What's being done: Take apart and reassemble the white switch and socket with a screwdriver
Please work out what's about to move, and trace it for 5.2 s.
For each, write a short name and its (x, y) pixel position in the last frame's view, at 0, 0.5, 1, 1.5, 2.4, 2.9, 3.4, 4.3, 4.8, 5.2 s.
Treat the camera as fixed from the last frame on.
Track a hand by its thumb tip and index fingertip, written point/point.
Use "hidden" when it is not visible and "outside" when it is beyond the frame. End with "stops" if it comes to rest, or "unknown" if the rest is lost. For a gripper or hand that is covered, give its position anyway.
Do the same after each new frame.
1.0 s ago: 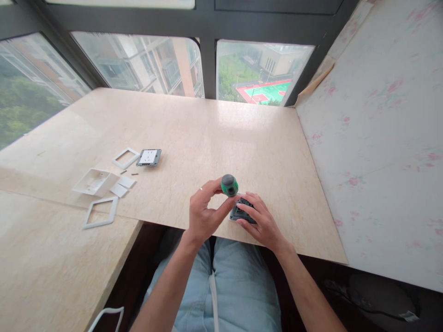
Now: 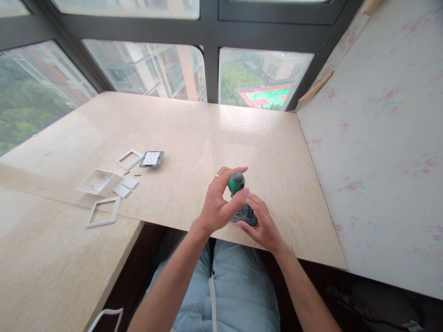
green-handled screwdriver: (237, 185) (235, 187) (243, 189) (244, 187) (240, 193) (239, 192) (240, 197) (255, 194) (249, 189) (245, 192)
left hand: (249, 189)/(247, 169) (236, 191)/(245, 171) (240, 181)/(251, 183) (259, 186)/(248, 182) (237, 178)/(250, 177) (257, 192)/(248, 187) (241, 176)/(249, 185) (254, 180)/(263, 180) (269, 196)/(252, 183) (240, 176)/(258, 175)

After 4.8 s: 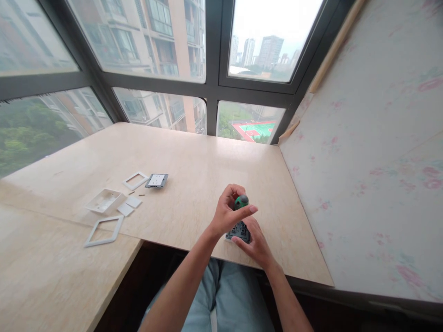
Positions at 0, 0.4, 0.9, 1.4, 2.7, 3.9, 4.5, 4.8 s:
green-handled screwdriver: (242, 203) (236, 203) (237, 198) (236, 198) (236, 195) (230, 198) (206, 206) (212, 211)
left hand: (256, 207)/(244, 199) (235, 192)/(248, 193) (245, 200)/(249, 199) (247, 201)/(245, 191) (247, 200)/(242, 193) (227, 181)/(238, 188) (204, 185)/(207, 189) (220, 203)/(216, 196)

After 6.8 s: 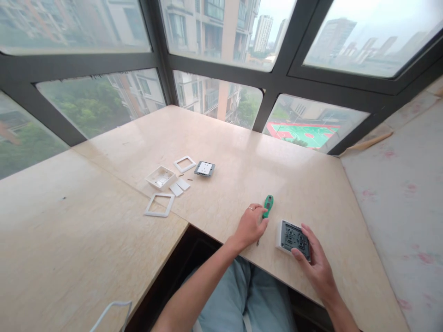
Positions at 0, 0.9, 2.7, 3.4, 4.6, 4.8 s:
gray switch module in white box: (294, 240) (296, 240) (296, 240) (293, 237) (302, 231) (304, 233)
white rocker button cover: (183, 184) (183, 184) (254, 192) (335, 250) (315, 232) (314, 230)
right hand: (294, 247)/(301, 229) (199, 200)/(191, 188) (257, 202)/(253, 192) (340, 257)/(336, 237) (314, 237)/(314, 222) (313, 236)/(313, 221)

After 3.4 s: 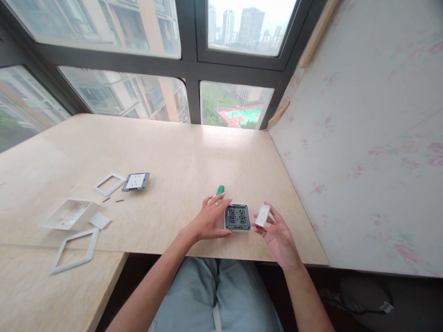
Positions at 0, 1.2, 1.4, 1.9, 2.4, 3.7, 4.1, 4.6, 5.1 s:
gray switch module in white box: (237, 218) (236, 212) (237, 213) (238, 213) (240, 211) (232, 209) (235, 209) (241, 214) (241, 213)
white rocker button cover: (262, 216) (248, 206) (247, 205) (245, 204) (245, 205) (240, 208) (243, 208) (248, 211) (247, 211)
left hand: (231, 234)/(234, 199) (242, 228)/(237, 199) (245, 229)/(240, 200) (247, 228)/(243, 198) (249, 224)/(240, 193) (242, 222)/(231, 192) (241, 226)/(230, 192) (243, 232)/(235, 196) (242, 232)/(232, 196)
right hand: (265, 221)/(264, 204) (247, 212)/(247, 198) (247, 211)/(247, 197) (246, 210)/(246, 199) (245, 208)/(245, 203) (239, 215)/(238, 205) (250, 205)/(243, 202) (246, 202)/(241, 202) (251, 207)/(245, 201)

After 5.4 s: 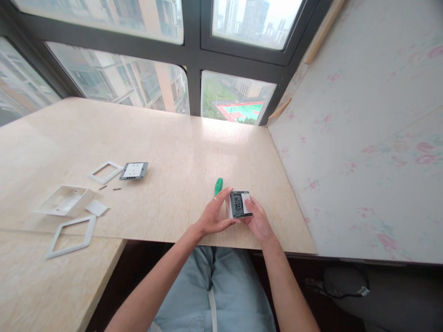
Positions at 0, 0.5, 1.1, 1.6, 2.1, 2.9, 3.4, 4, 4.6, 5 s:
white rocker button cover: (97, 207) (97, 207) (97, 207) (97, 207) (97, 207) (97, 207) (98, 208) (100, 206) (131, 198) (161, 203)
left hand: (239, 224)/(232, 189) (239, 224)/(233, 190) (240, 224)/(233, 190) (239, 223)/(235, 193) (238, 223)/(233, 192) (216, 215)/(211, 192) (104, 209)/(98, 212) (108, 209)/(99, 209) (130, 207)/(130, 196) (156, 209)/(165, 199)

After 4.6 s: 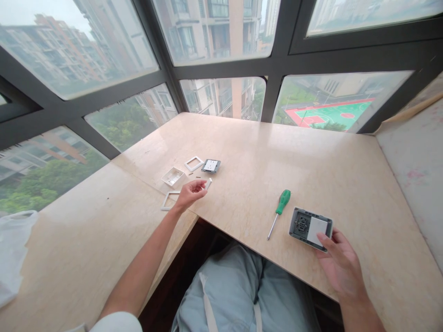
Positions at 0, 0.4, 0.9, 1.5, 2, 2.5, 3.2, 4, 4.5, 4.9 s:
gray switch module in white box: (310, 229) (310, 228) (308, 230) (314, 228) (305, 227) (304, 227) (316, 233) (319, 239) (308, 238) (311, 236)
white rocker button cover: (317, 231) (317, 230) (311, 234) (304, 229) (295, 227) (294, 225) (310, 229) (327, 243) (316, 243) (319, 240)
white rocker button cover: (208, 184) (229, 195) (276, 212) (291, 217) (287, 217) (289, 220) (301, 220) (313, 233) (302, 235) (305, 232)
left hand: (207, 191)/(207, 183) (227, 198)/(233, 193) (281, 221)/(275, 202) (293, 230)/(290, 215) (288, 228)/(286, 217) (286, 227)/(289, 221) (289, 248)/(303, 221) (307, 229)/(298, 215) (305, 228)/(295, 216) (309, 237)/(295, 219)
right hand: (319, 230)/(318, 223) (319, 230)/(320, 223) (312, 234)/(325, 230) (302, 236)/(328, 231) (292, 234)/(316, 228) (291, 232)/(314, 224) (307, 232)/(326, 231) (330, 243)/(328, 234) (319, 243)/(320, 233) (325, 240)/(317, 230)

